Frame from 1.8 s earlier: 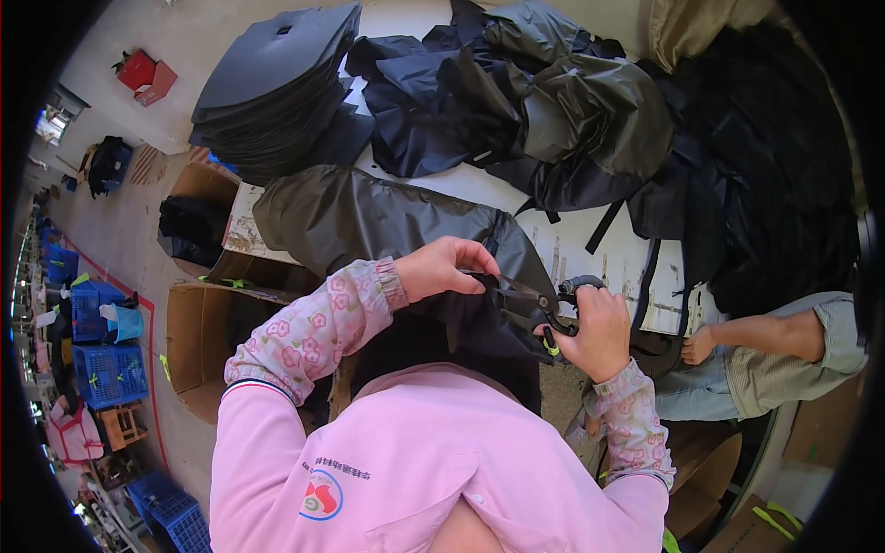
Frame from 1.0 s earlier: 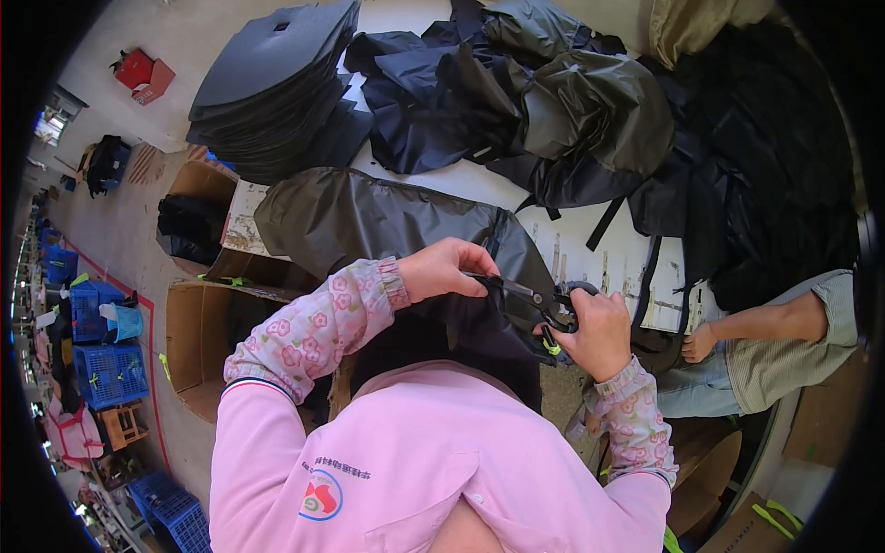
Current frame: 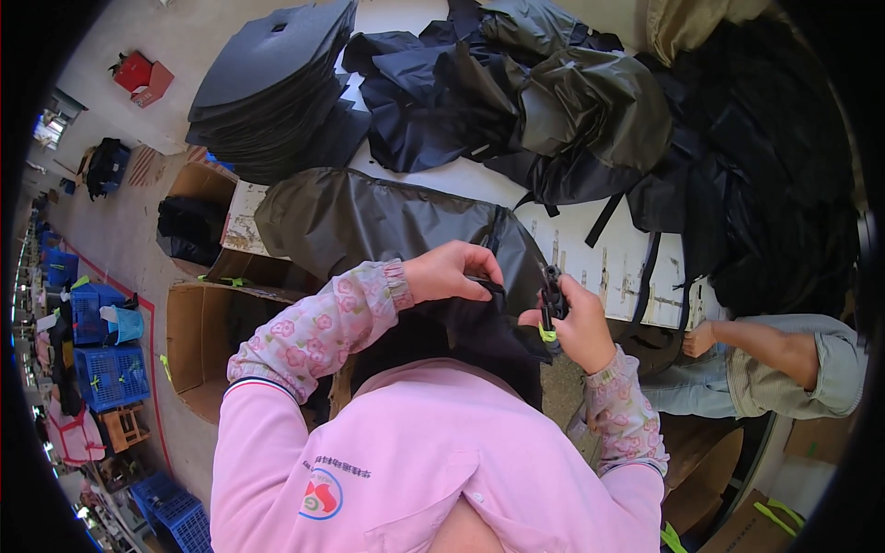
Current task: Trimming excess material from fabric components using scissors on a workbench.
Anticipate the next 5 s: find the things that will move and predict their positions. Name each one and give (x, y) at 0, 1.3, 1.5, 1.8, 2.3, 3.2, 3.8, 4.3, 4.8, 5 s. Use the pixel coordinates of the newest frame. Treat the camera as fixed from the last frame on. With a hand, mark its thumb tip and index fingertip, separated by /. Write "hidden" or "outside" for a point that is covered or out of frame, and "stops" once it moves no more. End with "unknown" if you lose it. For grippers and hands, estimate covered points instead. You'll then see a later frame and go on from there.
black scissors with neon green tag: (550, 294) (598, 249) (603, 250) (602, 251) (589, 228) (645, 263) (603, 258) (632, 259) (629, 273) (648, 263)
olive and black fabric piece: (408, 239) (428, 253) (428, 253) (423, 258) (142, 231) hidden hidden hidden hidden hidden
olive and black fabric piece: (592, 112) (592, 112) (592, 112) (592, 112) (592, 112) (574, 203) (451, 231) (456, 258) (455, 287) (451, 285)
left hand: (488, 301)/(500, 289) (395, 322)/(392, 298) (383, 313)/(389, 297) (347, 286)/(345, 275) (93, 230)/(92, 224) (514, 167)/(514, 166) (299, 163)/(292, 133) (408, 221)/(409, 208) (350, 231)/(354, 223) (346, 233)/(346, 223)
right hand: (523, 320)/(553, 301) (567, 266)/(581, 263) (575, 263)/(587, 262) (575, 268)/(586, 265) (556, 241)/(571, 240) (601, 276)/(628, 271) (571, 268)/(597, 256) (590, 277)/(611, 268) (596, 289)/(612, 289) (615, 274)/(632, 269)

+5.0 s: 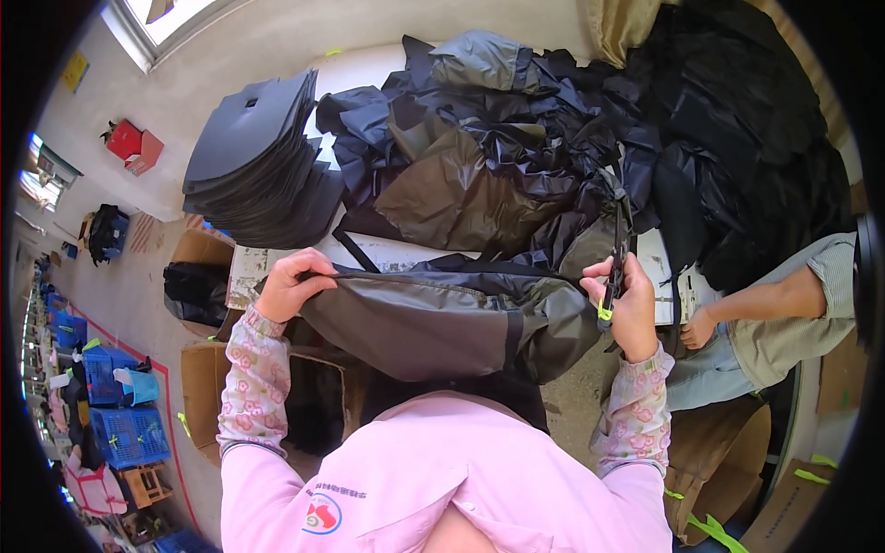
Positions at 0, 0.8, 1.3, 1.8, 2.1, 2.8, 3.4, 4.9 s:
black scissors with neon green tag: (617, 265) (536, 292) (537, 283) (548, 298) (566, 266) (567, 304) (530, 302) (526, 318)
olive and black fabric piece: (436, 321) (419, 329) (402, 298) (393, 276) (401, 273) (389, 284) (373, 288) (371, 293)
left hand: (332, 285)/(331, 277) (348, 305)/(346, 298) (320, 225)/(314, 222) (440, 366)/(460, 351) (454, 334)/(467, 326) (459, 326)/(470, 309) (476, 335)/(479, 319) (493, 341)/(497, 323)
right hand: (586, 282)/(602, 275) (533, 314)/(542, 292) (524, 321)/(547, 291) (538, 320)/(554, 303) (561, 287)/(581, 275) (561, 321)/(577, 305) (518, 333)/(545, 298) (510, 351)/(527, 322)

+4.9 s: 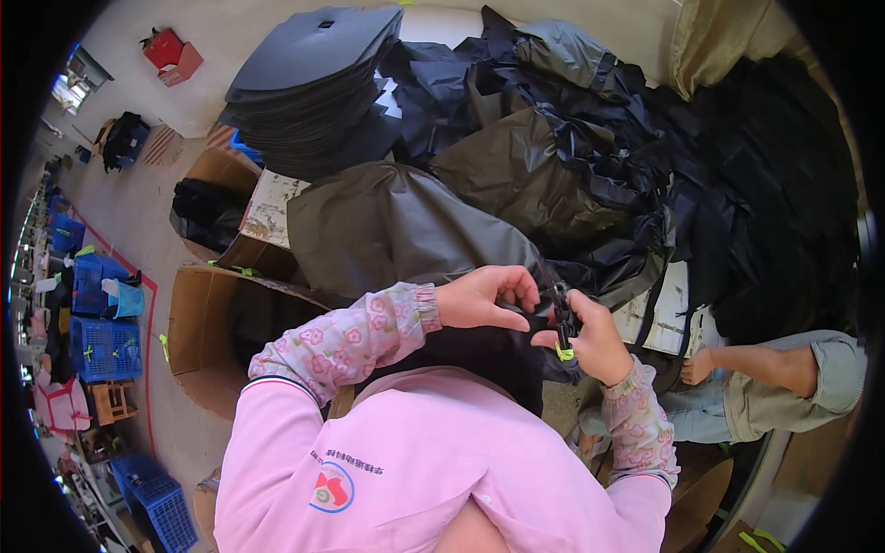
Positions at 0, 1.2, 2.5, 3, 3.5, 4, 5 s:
black scissors with neon green tag: (561, 312) (591, 298) (674, 247) (677, 261) (609, 241) (659, 280) (631, 280)
olive and black fabric piece: (408, 249) (424, 263) hidden hidden hidden hidden hidden
olive and black fabric piece: (615, 274) (615, 274) (540, 293) (561, 278) (483, 267) (425, 274) (484, 275)
left hand: (525, 327)/(531, 310) (286, 236)/(297, 223) (421, 249)/(437, 227) (514, 270)/(514, 253) (351, 262)/(354, 251) (304, 244)/(302, 240) (441, 240)/(449, 225)
right hand: (539, 341)/(561, 317) (554, 331)/(569, 319) (655, 249)/(672, 258) (652, 265)/(661, 266) (582, 256)/(600, 240) (633, 282)/(642, 282) (609, 294)/(630, 289)

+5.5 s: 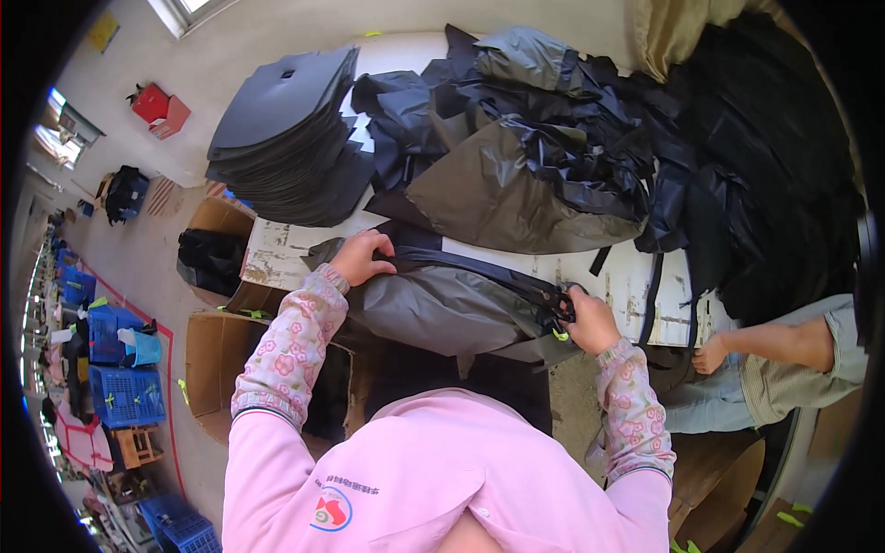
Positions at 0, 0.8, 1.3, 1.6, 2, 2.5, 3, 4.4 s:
black scissors with neon green tag: (556, 300) (500, 280) (486, 285) (486, 286) (492, 293) (585, 315) (546, 314) (590, 289)
olive and black fabric piece: (445, 297) (437, 313) (435, 321) (437, 322) (436, 323) (450, 309) (438, 266) (438, 270)
left hand: (393, 272)/(388, 256) (411, 292)/(412, 283) (428, 295)/(432, 285) (429, 294)/(433, 286) (431, 296)/(433, 291) (407, 263)/(406, 258) (372, 189)/(373, 185) (480, 314)/(494, 302)
right hand: (564, 325)/(571, 306) (504, 314)/(534, 272) (497, 320)/(523, 277) (500, 320)/(526, 281) (507, 321)/(531, 298) (574, 344)/(598, 328) (540, 341)/(559, 318) (563, 301)/(586, 293)

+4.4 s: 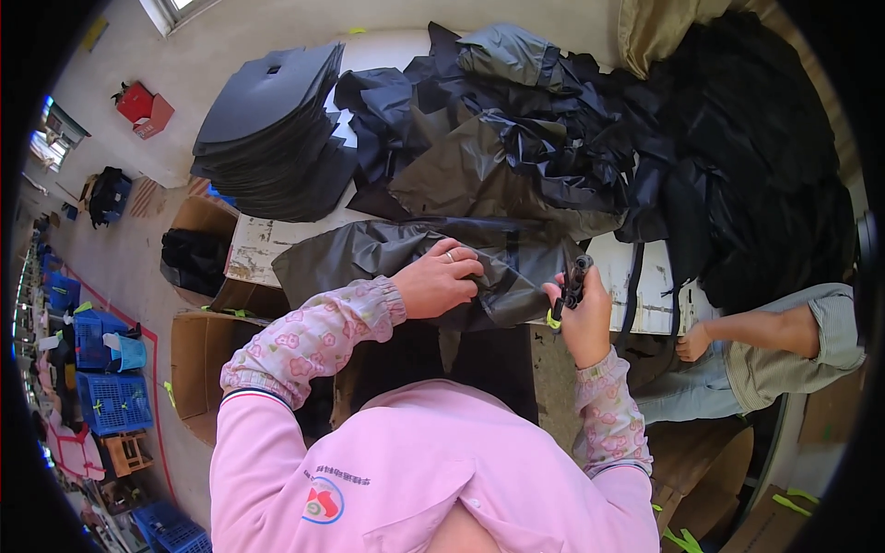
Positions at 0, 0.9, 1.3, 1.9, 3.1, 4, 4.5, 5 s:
black scissors with neon green tag: (573, 279) (543, 299) (550, 306) (537, 309) (549, 295) (624, 272) (610, 276) (618, 271)
olive and black fabric piece: (422, 263) (419, 269) (419, 274) (418, 273) (423, 278) (430, 278) (443, 283) (438, 292)
left hand: (464, 306)/(477, 294) (475, 314)/(480, 308) (479, 302)/(481, 293) (483, 315)/(490, 305) (388, 314)/(378, 274) (319, 287)/(325, 278) (343, 259)/(350, 257) (418, 362)/(413, 337)
right hand: (546, 291)/(568, 283) (509, 322)/(527, 309) (565, 333)/(588, 307) (555, 332)/(575, 309) (534, 308)/(548, 299) (605, 280)/(616, 279) (593, 285)/(604, 283) (600, 289)/(608, 287)

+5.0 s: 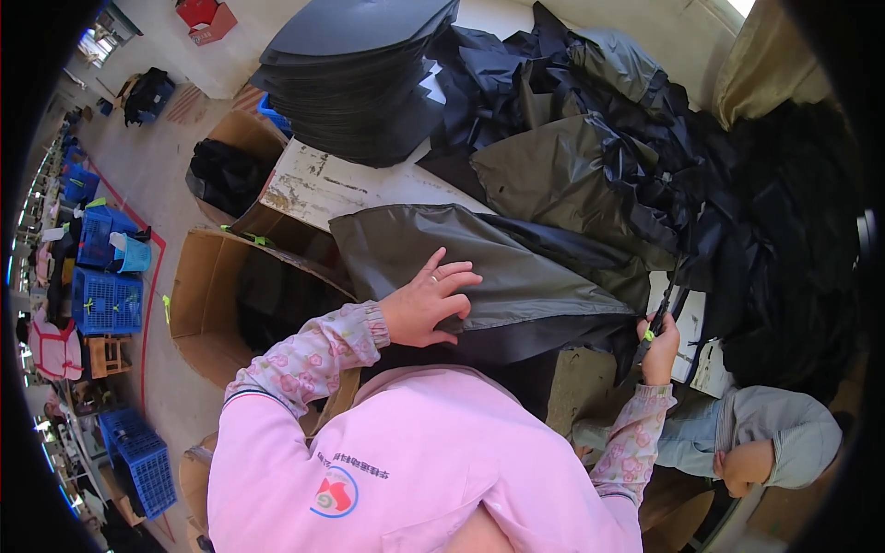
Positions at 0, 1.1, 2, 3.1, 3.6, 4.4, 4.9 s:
black scissors with neon green tag: (662, 311) (560, 303) (560, 304) (676, 248) (643, 277) (588, 355) (583, 344)
olive and black fabric piece: (550, 177) (550, 177) (550, 177) (550, 177) (571, 216) (498, 251) (503, 248)
left hand: (452, 346)/(457, 320) (487, 304)/(503, 293) (484, 303)/(500, 297) (462, 182)/(472, 161) (551, 151)/(564, 152) (336, 162)/(342, 152) (337, 141)/(343, 136)
right hand: (641, 322)/(648, 323) (577, 334)/(594, 297) (561, 336)/(599, 317) (655, 256)/(678, 252) (630, 291)/(650, 285) (583, 361)/(597, 329) (577, 352)/(587, 342)

